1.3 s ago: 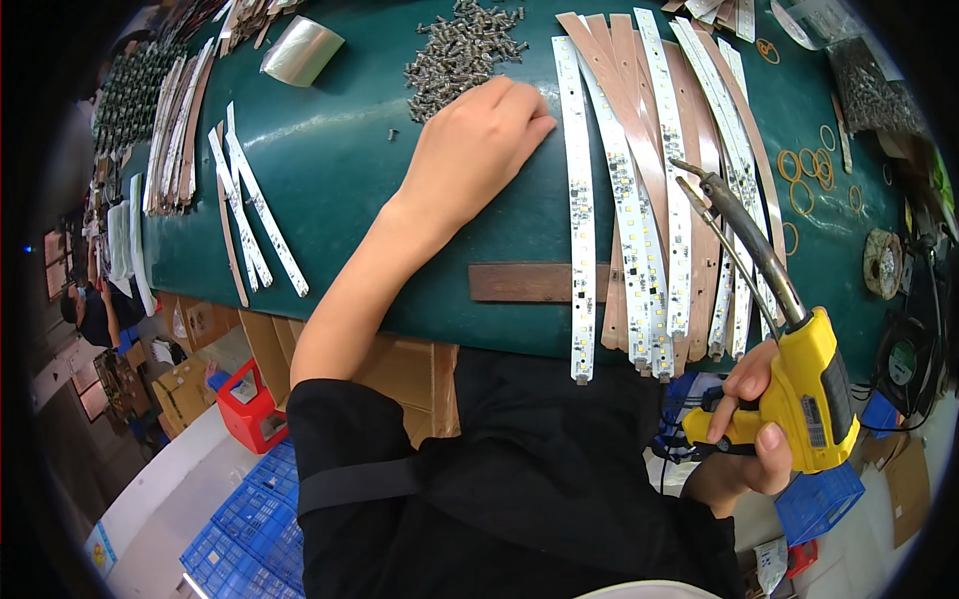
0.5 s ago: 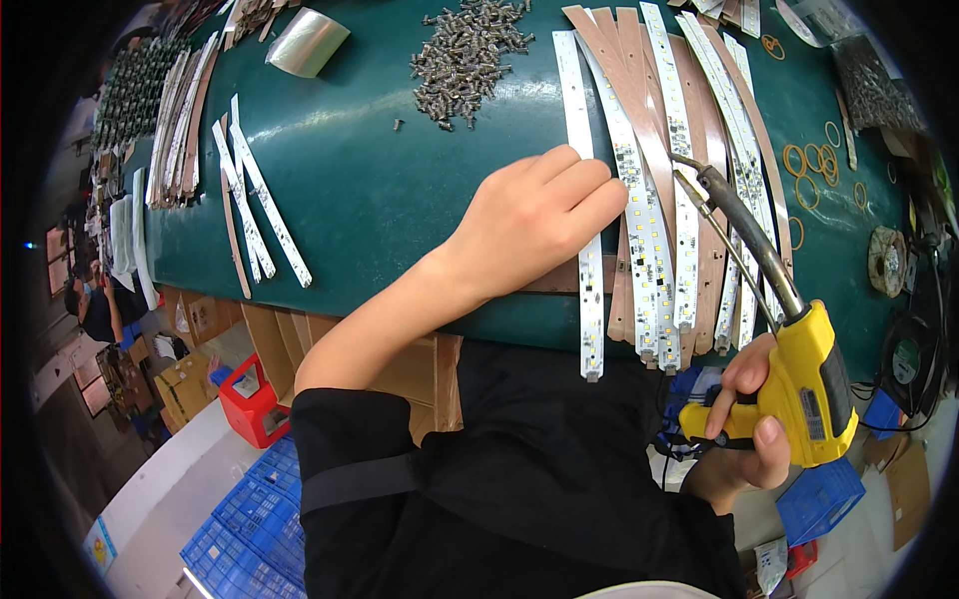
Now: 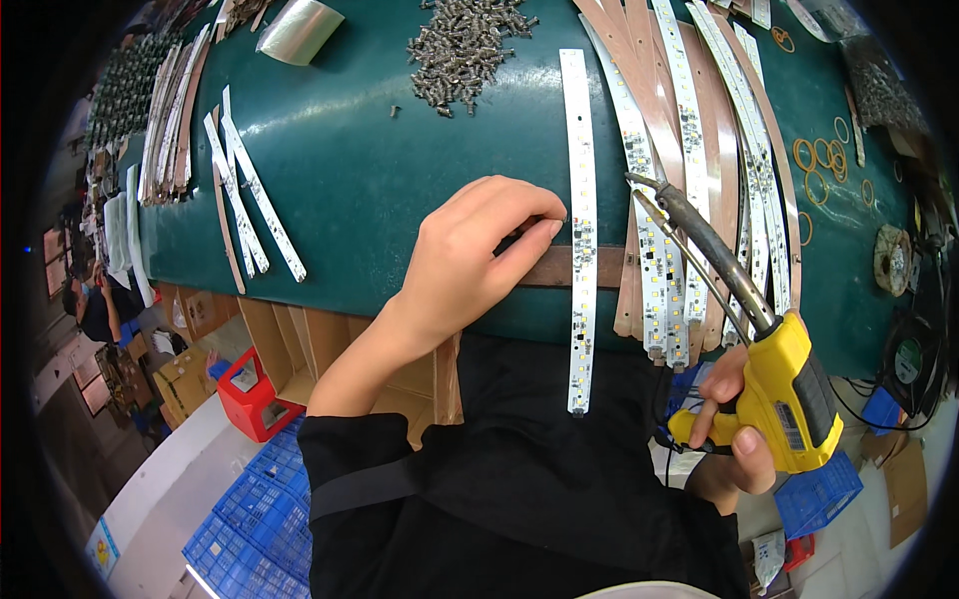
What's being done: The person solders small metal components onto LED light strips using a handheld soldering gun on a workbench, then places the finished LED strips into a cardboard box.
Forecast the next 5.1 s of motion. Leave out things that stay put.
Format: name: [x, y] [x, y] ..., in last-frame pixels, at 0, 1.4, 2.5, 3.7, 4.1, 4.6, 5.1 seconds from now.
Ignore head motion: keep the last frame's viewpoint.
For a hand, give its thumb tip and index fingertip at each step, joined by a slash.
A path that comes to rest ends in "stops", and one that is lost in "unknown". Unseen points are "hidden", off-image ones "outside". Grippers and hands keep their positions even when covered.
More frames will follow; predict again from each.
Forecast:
yellow soldering gun: [782, 367] [784, 368] [739, 359] [775, 365] [797, 367] [830, 364] [845, 363]
white LED strip: [584, 229] [590, 229] [594, 231] [594, 231] [594, 231] [551, 213] [241, 186]
left hand: [544, 223]/[548, 212] [557, 218]/[571, 209] [563, 213]/[571, 202] unknown
right hand: [751, 429]/[754, 326] [754, 429]/[767, 316] [707, 425]/[736, 313] [737, 435]/[768, 313] [764, 427]/[770, 328] [806, 428]/[803, 341] [812, 425]/[815, 337]

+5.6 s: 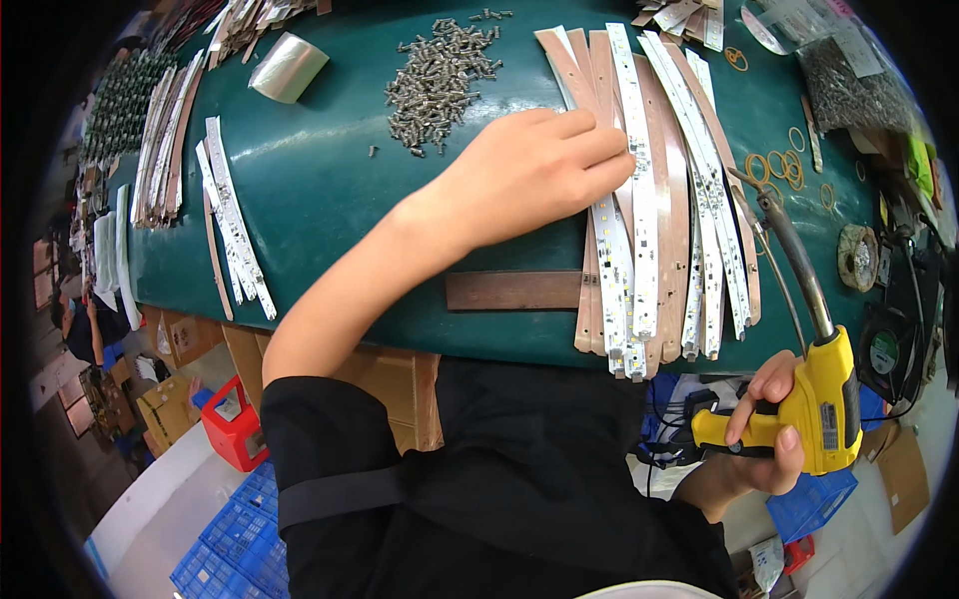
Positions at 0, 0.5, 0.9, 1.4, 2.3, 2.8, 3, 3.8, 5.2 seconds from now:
yellow soldering gun: [823, 379] [827, 372] [803, 363] [763, 360] [696, 366] [679, 368] [678, 368] [679, 366] [691, 368]
white LED strip: [596, 135] [537, 257] [529, 253] [521, 244] [521, 244] [526, 248] [529, 248] [534, 250] [536, 252]
small metal component: [372, 151] [372, 151] [372, 151] [378, 145] [509, 240] [513, 241] [516, 239] [521, 234] [524, 235]
left hand: [577, 169]/[617, 152] [507, 207]/[524, 200] [538, 253]/[555, 245] [382, 156]/[373, 151] [494, 240]/[497, 226] [500, 247]/[502, 237] [502, 245]/[501, 236] [509, 239]/[508, 234] [513, 237]/[509, 233]
right hand: [794, 435]/[795, 353] [803, 423]/[807, 347] [780, 423]/[780, 341] [735, 426]/[728, 338] [674, 431]/[686, 322] [650, 429]/[674, 319] [650, 426]/[675, 318] [648, 425]/[670, 322] [659, 429]/[687, 318]

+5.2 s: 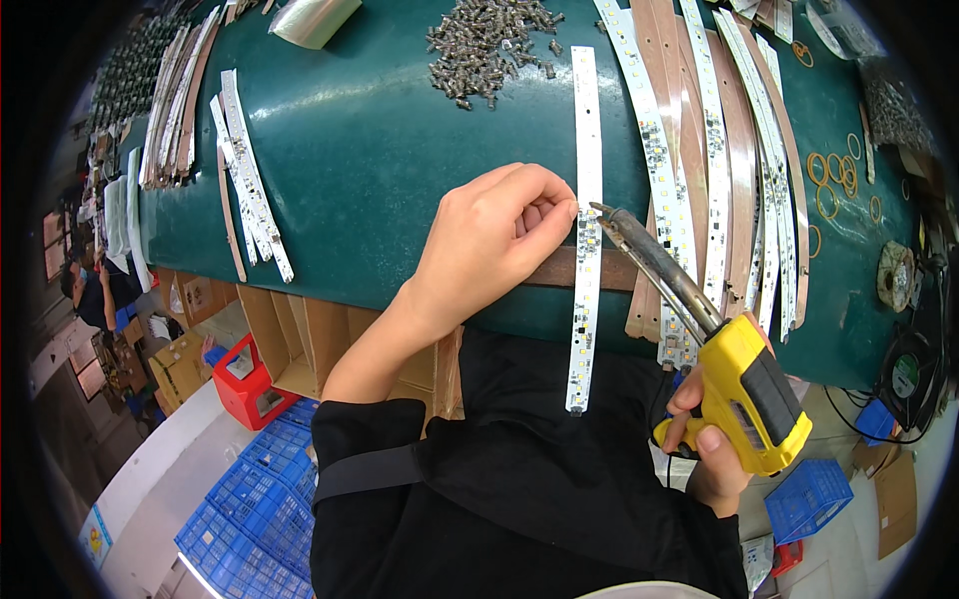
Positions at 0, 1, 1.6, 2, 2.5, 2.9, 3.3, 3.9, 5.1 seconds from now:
yellow soldering gun: [740, 371] [817, 378] [824, 370] [841, 379] [847, 380] [841, 379] [839, 378] [837, 381] [775, 367]
white LED strip: [589, 228] [603, 218] [225, 164] [261, 145] stops
white LED strip: [659, 166] [659, 166] [659, 166] [659, 166] [621, 169] [591, 163] [584, 183] [569, 180] [610, 188]
copper-backed LED strip: hidden hidden hidden hidden [627, 171] [606, 176] [628, 178] [673, 187] [673, 187]
left hand: [565, 208]/[561, 203] [580, 363]/[565, 369] [257, 204]/[262, 231] [527, 136]/[506, 150] [631, 158]/[604, 188] [590, 155]/[564, 187] [584, 176]/[569, 202] [572, 179]/[557, 202] [579, 164]/[584, 149]
right hand: [704, 434]/[738, 316] [781, 433]/[771, 360] [789, 427]/[787, 350] [803, 431]/[804, 350] [821, 426]/[809, 370] [810, 429]/[803, 362] [802, 431]/[807, 355] [803, 434]/[802, 359] [737, 427]/[766, 313]

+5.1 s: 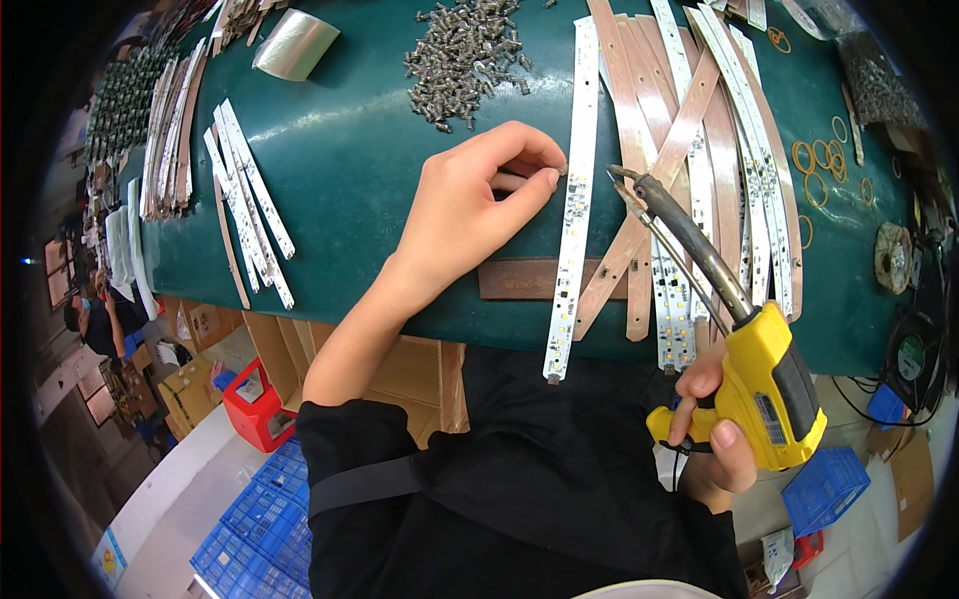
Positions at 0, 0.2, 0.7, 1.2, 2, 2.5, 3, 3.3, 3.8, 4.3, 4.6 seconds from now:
yellow soldering gun: [761, 362] [749, 354] [743, 352] [720, 342] [759, 361] [759, 279] [698, 258] [699, 254] [722, 341] [711, 341] [714, 344]
white LED strip: [578, 195] [578, 195] [578, 195] [570, 196] [568, 194] [563, 206] stops
left hand: [550, 176]/[555, 160] [549, 177]/[556, 162] [556, 187]/[567, 168] [540, 183]/[553, 173] [558, 269]/[577, 243] [529, 178]/[527, 156] [543, 184]/[542, 169] [538, 181]/[539, 166] [531, 192]/[535, 176] [530, 191]/[532, 179] unknown
right hand: [722, 426]/[751, 308] [713, 414]/[714, 325] [706, 409]/[716, 311] [682, 397]/[696, 301] [718, 416]/[735, 324] [731, 378]/[701, 255] [654, 322]/[662, 215] [654, 324]/[663, 215] [680, 403]/[707, 293] [666, 400]/[702, 289] [668, 404]/[709, 287]

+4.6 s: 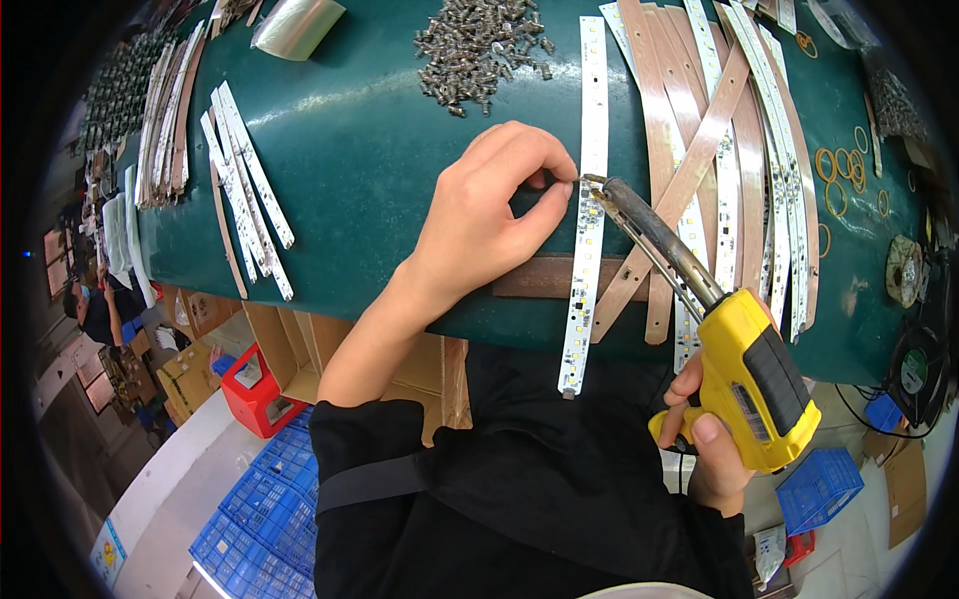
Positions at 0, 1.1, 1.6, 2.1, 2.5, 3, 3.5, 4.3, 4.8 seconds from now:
yellow soldering gun: [743, 356] [818, 378] [844, 377] [858, 381] [867, 390] [856, 386] [847, 388] [846, 401] [818, 373]
white LED strip: [592, 202] [592, 202] [340, 137] [247, 189] stops
copper-backed LED strip: [680, 189] [680, 189] [680, 189] [680, 189] [606, 205] [621, 190] stops
pile of small metal components: [477, 46] [477, 46] [477, 46] [477, 46] [477, 46] [477, 46] [483, 2] [390, 64] [390, 64]
right hand: [697, 418]/[738, 296] [780, 437]/[772, 358] [810, 430]/[810, 351] [819, 429]/[828, 347] [830, 433]/[842, 357] [820, 437]/[831, 352] [811, 438]/[810, 359] [808, 454]/[804, 381] [782, 437]/[779, 345]

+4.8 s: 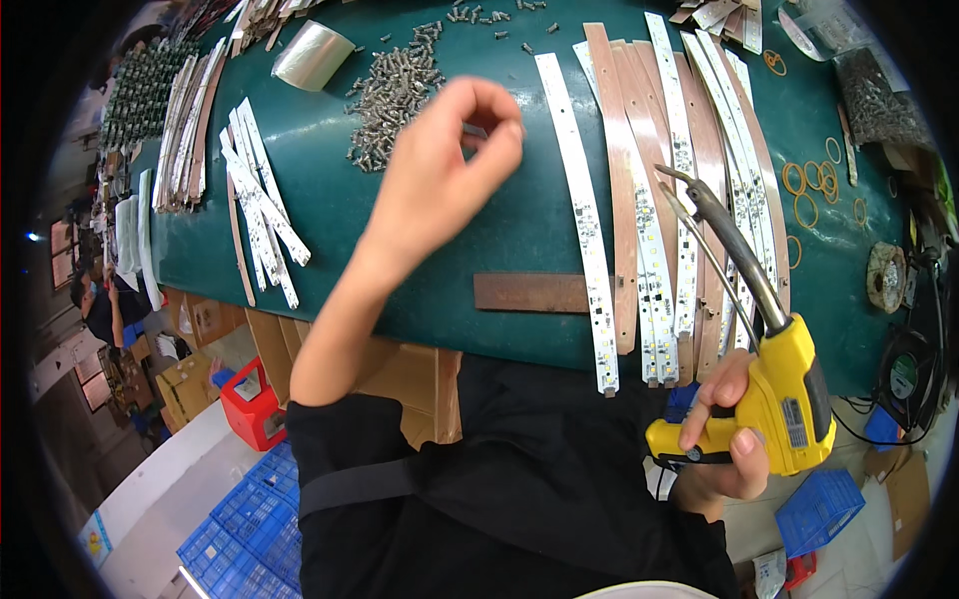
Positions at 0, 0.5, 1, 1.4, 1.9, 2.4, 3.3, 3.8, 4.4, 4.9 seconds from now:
yellow soldering gun: [784, 374] [765, 363] [748, 355] [739, 348] [742, 349] [754, 367] [707, 354] [709, 355] [726, 362] [745, 369]
copper-backed LED strip: [587, 220] [587, 220] [594, 220] [591, 220] [592, 222] [597, 225] [566, 224] stops
left hand: [519, 134]/[515, 118] [560, 206]/[562, 194] [562, 207]/[568, 197] [558, 208]/[566, 198] [555, 209]/[567, 196] [566, 211]/[582, 200] [533, 208]/[538, 196] stops
right hand: [748, 436]/[745, 352] [722, 425]/[713, 338] [702, 409]/[702, 325] [697, 400]/[695, 319] [699, 400]/[700, 317] [712, 417]/[717, 337] [662, 406]/[702, 300] [661, 410]/[703, 300] [674, 418]/[717, 303] [700, 423]/[713, 333]

